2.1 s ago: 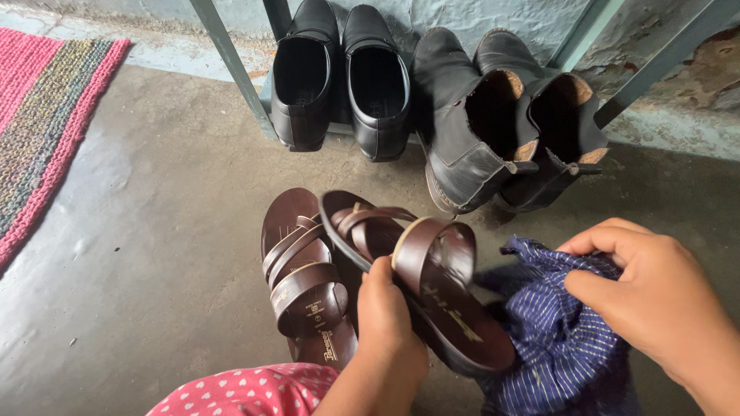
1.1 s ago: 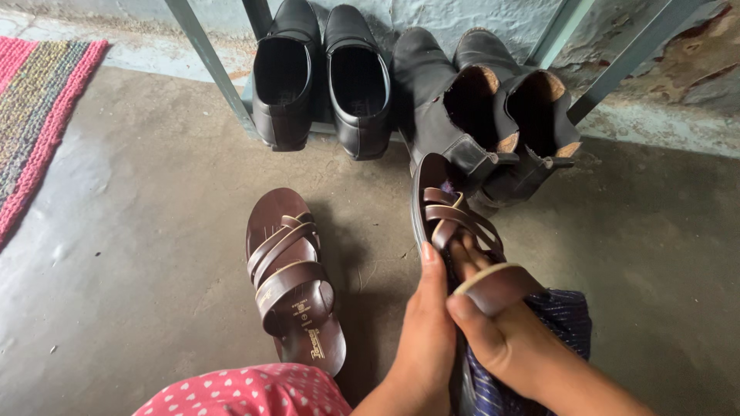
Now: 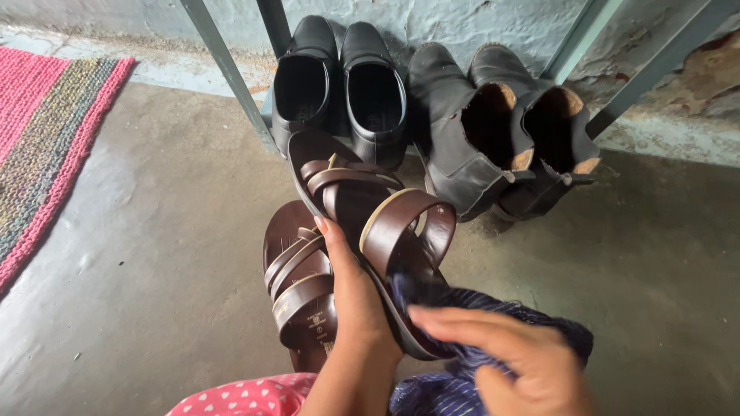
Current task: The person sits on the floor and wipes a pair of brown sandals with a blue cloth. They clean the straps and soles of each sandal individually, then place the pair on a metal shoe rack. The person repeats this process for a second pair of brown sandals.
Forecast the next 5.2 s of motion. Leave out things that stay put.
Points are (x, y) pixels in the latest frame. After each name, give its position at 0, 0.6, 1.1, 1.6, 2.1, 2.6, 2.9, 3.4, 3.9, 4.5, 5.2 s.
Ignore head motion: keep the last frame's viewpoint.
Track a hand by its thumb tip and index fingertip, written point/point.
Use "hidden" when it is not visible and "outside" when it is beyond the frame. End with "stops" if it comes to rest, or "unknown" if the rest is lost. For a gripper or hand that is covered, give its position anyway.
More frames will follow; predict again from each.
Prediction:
brown strappy sandal: (376, 237) (453, 248) (378, 243) (379, 255) (426, 250) (433, 257) (417, 239) (484, 271) (416, 244) (428, 240) (408, 240)
blue striped cloth: (486, 341) (516, 327) (522, 306) (469, 261) (484, 302) (527, 269) (475, 304) (492, 310) (558, 348) (477, 334) (536, 305)
left hand: (318, 225)/(379, 206) (400, 246)/(431, 222) (329, 235)/(362, 219) (340, 248)/(374, 237) (384, 239)/(439, 230) (382, 236)/(418, 229) (376, 231)/(423, 224) (429, 238)/(485, 246) (360, 230)/(439, 231) (380, 228)/(439, 225) (371, 225)/(407, 225)
right hand: (491, 365)/(440, 331) (509, 291)/(531, 269) (568, 277)/(550, 235) (487, 310)/(504, 248) (494, 289)/(498, 289) (514, 279)/(549, 272) (470, 348)/(473, 304) (478, 329)/(475, 276) (584, 328)/(538, 305) (484, 317)/(489, 278) (526, 258)/(541, 250)

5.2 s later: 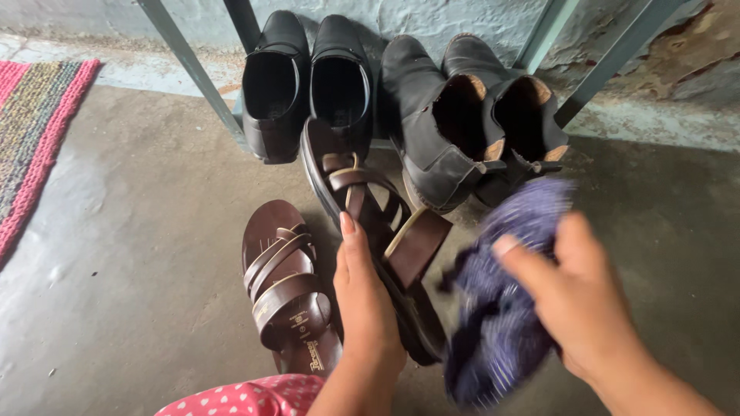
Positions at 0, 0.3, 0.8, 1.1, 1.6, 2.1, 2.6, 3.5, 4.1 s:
brown strappy sandal: (382, 237) (399, 253) (438, 255) (376, 240) (388, 226) (379, 231) (408, 256) (440, 267) (445, 309)
blue striped cloth: (509, 295) (452, 302) (455, 279) (438, 340) (436, 251) (421, 282) (498, 255) (502, 255) (474, 247)
left hand: (342, 224)/(381, 221) (351, 241)/(408, 243) (393, 239)/(438, 250) (334, 225)/(381, 227) (402, 250)/(402, 244) (378, 262)/(416, 260) (398, 263)/(437, 260) (414, 268)/(402, 235) (428, 250)/(437, 290)
right hand: (498, 249)/(512, 240) (459, 293)/(477, 262) (461, 311)/(460, 292) (442, 352)/(424, 334) (434, 310)/(430, 274) (439, 343)/(420, 315) (506, 259)/(488, 245) (521, 280)/(517, 253) (463, 287)/(473, 242)

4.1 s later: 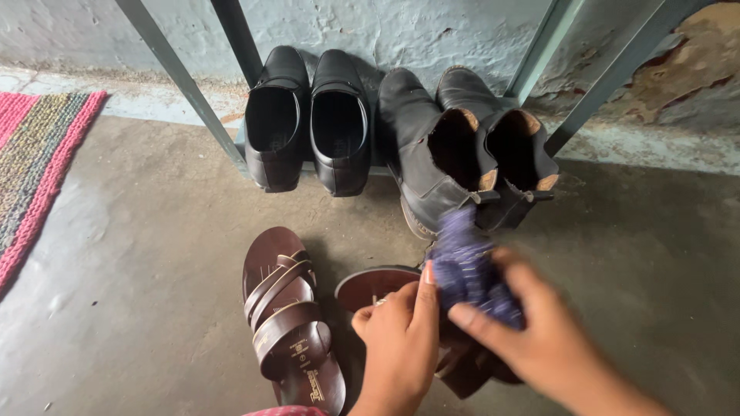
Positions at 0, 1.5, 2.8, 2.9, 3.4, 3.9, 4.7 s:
brown strappy sandal: (445, 335) (448, 307) (431, 243) (430, 243) (384, 263) (480, 299) (451, 339)
blue striped cloth: (472, 272) (527, 263) (455, 314) (455, 314) (460, 328) (543, 373) (512, 349)
left hand: (427, 276)/(437, 315) (355, 254)/(324, 260) (411, 275)/(419, 270) (403, 266)/(427, 272) (308, 245)/(393, 244) (384, 253)/(446, 265) (494, 348)/(432, 316)
right hand: (462, 313)/(471, 267) (506, 300)/(512, 276) (455, 354)/(448, 311) (454, 359)/(448, 334) (470, 343)/(467, 307) (493, 341)/(488, 315) (521, 380)/(512, 356)

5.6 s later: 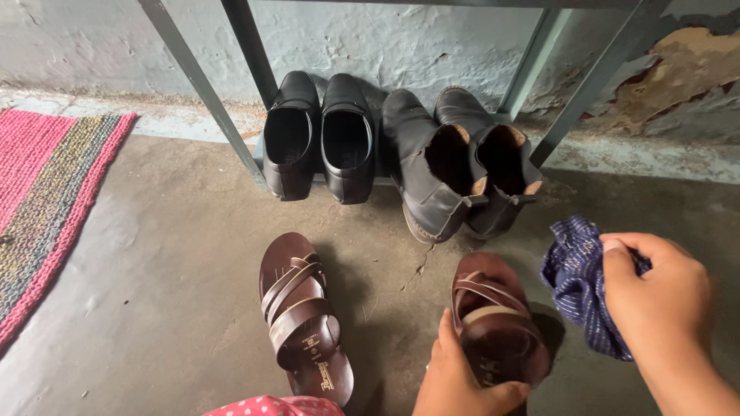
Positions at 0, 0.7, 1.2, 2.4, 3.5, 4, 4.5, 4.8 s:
brown strappy sandal: (303, 314) (306, 315) (341, 314) (348, 306) (337, 273) (310, 259) (334, 250) (332, 248)
blue striped cloth: (584, 283) (510, 302) (391, 338) (420, 312) (400, 341) (345, 293) (300, 282) (330, 307)
left hand: (525, 389)/(437, 310) (309, 305)/(297, 301) (286, 303)/(285, 291) (316, 321)/(288, 272) (223, 197)/(245, 222) (259, 225)/(266, 211) (260, 242)/(237, 205) (272, 245)/(250, 204)
right hand: (611, 246)/(610, 244) (534, 261)/(529, 257) (396, 346)/(391, 322) (397, 337)/(380, 333) (395, 280)/(387, 285) (356, 238)/(365, 220) (290, 294)/(306, 296) (323, 279)/(317, 262)

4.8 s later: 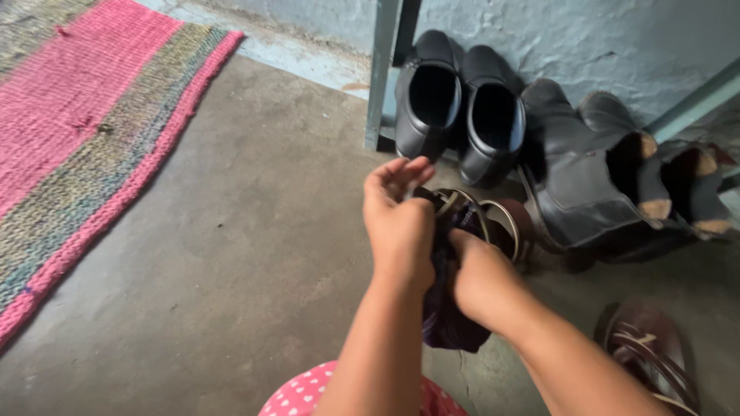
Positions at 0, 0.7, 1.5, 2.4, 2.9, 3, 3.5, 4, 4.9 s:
brown strappy sandal: (483, 229) (487, 233) (412, 228) (446, 256) (483, 276) (495, 286) (498, 268) (488, 282) (438, 294)
blue striped cloth: (453, 289) (457, 254) (493, 246) (494, 170) (513, 209) (538, 210) (551, 227) (519, 210) (528, 324)
left hand: (424, 209)/(404, 158) (410, 212)/(386, 168) (412, 211)/(396, 161) (420, 212)/(388, 150) (447, 215)/(431, 139) (475, 199)/(441, 135) (537, 238)/(484, 225) (494, 240)/(483, 199) (421, 233)/(385, 230)
right hand: (454, 259)/(444, 238) (450, 310)/(450, 221) (565, 237)/(535, 217) (482, 222)/(496, 186) (499, 248)/(525, 232) (517, 236)/(539, 233) (523, 243)/(524, 245) (513, 214)/(512, 208) (543, 313)/(541, 288)

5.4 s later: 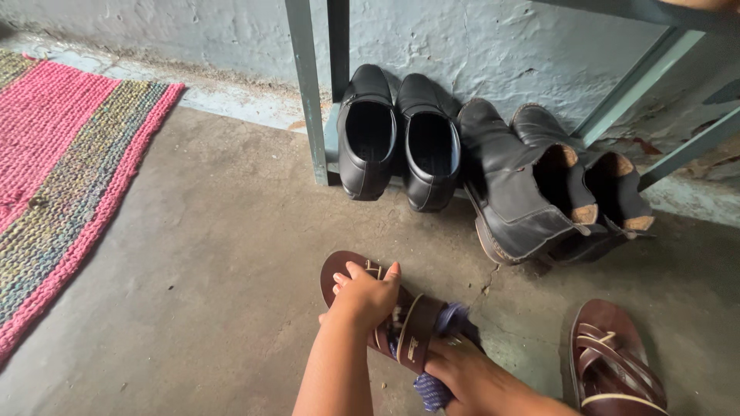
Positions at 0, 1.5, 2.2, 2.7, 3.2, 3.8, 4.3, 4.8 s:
brown strappy sandal: (399, 324) (406, 331) (533, 350) (510, 306) (489, 279) (550, 284) (560, 286) (545, 287)
blue striped cloth: (445, 352) (612, 337) (591, 304) (586, 296) (537, 346) (599, 320) (586, 329) (628, 276)
left hand: (396, 265)/(344, 265) (394, 295)/(370, 284) (556, 375)/(569, 340) (534, 326)/(514, 298) (515, 291)/(501, 279) (543, 348)/(575, 319) (553, 352)/(575, 324) (546, 327)/(566, 305)
right hand: (443, 397)/(410, 348) (653, 328)/(630, 294) (581, 357)/(612, 302) (598, 315)/(619, 275) (558, 357)/(541, 301) (635, 370)/(587, 284) (603, 363)/(577, 281) (619, 324)/(662, 222)

